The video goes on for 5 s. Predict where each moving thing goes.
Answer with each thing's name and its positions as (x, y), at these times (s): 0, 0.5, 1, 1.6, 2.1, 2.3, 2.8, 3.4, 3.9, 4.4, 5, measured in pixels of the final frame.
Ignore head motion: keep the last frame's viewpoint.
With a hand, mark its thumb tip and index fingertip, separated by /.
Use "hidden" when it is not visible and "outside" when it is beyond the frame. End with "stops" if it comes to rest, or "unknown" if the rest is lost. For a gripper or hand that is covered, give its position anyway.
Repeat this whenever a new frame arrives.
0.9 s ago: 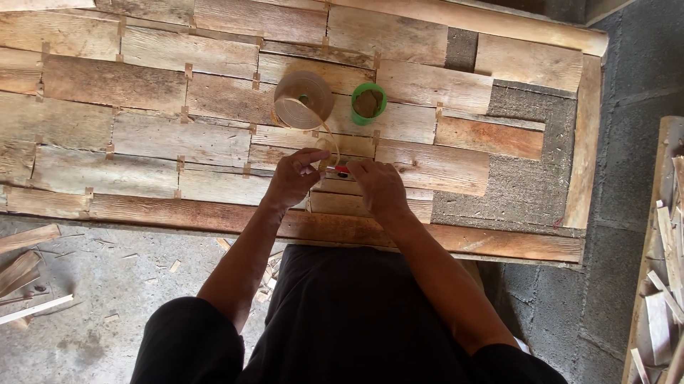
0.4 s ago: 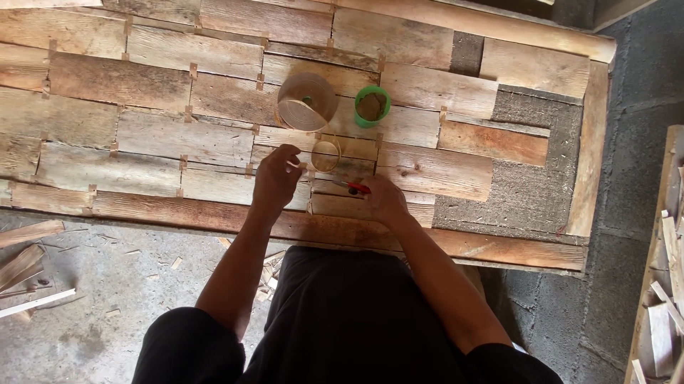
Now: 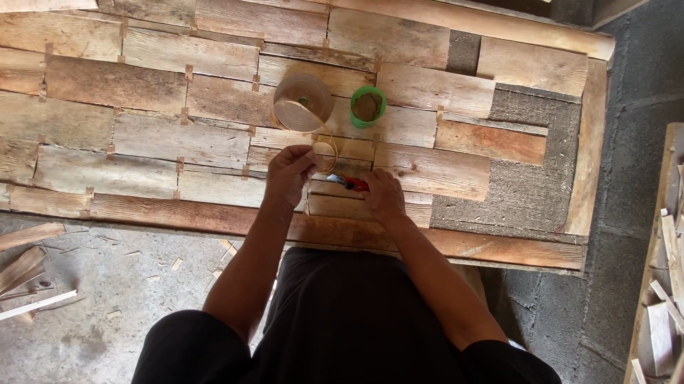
short strip of brown paper tape: (317, 159) (349, 157) (360, 132) (365, 119) (363, 113) (362, 115) (368, 116) (374, 117) (372, 119) (368, 119) (363, 121)
left hand: (311, 155)/(310, 149) (346, 148)/(342, 145) (355, 128)/(355, 124) (355, 111)/(359, 110) (361, 114)/(356, 101) (361, 113)/(355, 100) (364, 117)/(339, 115) (359, 115)/(334, 115) (365, 116)/(355, 105) (359, 116)/(353, 100) (358, 116)/(351, 105)
right hand: (361, 194)/(362, 179) (356, 165)/(360, 152) (367, 130)/(365, 131) (374, 117)/(371, 115) (371, 116)/(369, 113) (367, 116)/(371, 108) (372, 115)/(382, 101) (389, 114)/(398, 103) (382, 115)/(393, 102) (385, 138)/(384, 104) (376, 146)/(368, 116)

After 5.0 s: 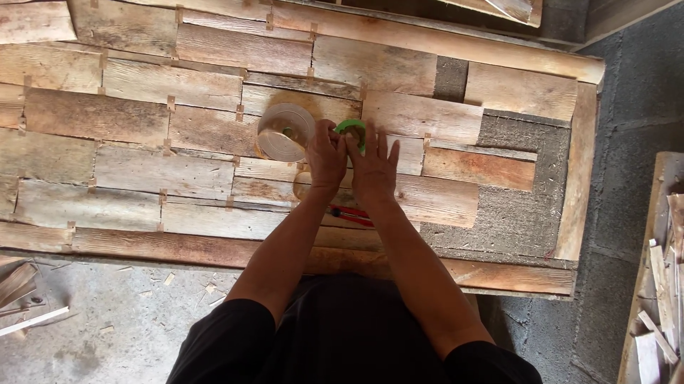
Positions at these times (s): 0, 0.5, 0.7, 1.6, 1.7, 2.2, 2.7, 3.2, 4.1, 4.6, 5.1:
short strip of brown paper tape: (347, 141) (349, 143) (350, 146) (407, 170) (430, 161) (418, 176) (415, 178) (415, 177) (415, 172) stops
left hand: (342, 136)/(334, 126) (341, 136)/(330, 126) (340, 136)/(329, 125) (399, 173)/(385, 164) (405, 186)/(396, 176) (406, 209)/(406, 197) (408, 210)/(408, 201) (407, 212)/(409, 198) (408, 210)/(409, 198) (405, 207)/(409, 199) (401, 208)/(410, 194)
right hand: (362, 165)/(353, 135) (364, 167)/(358, 137) (363, 169)/(355, 147) (420, 167)/(417, 167) (439, 160)/(436, 161) (420, 170)/(422, 169) (420, 165)/(421, 165) (417, 166)/(421, 166) (417, 163)/(426, 164) (423, 166)/(431, 158) (417, 166)/(428, 165)

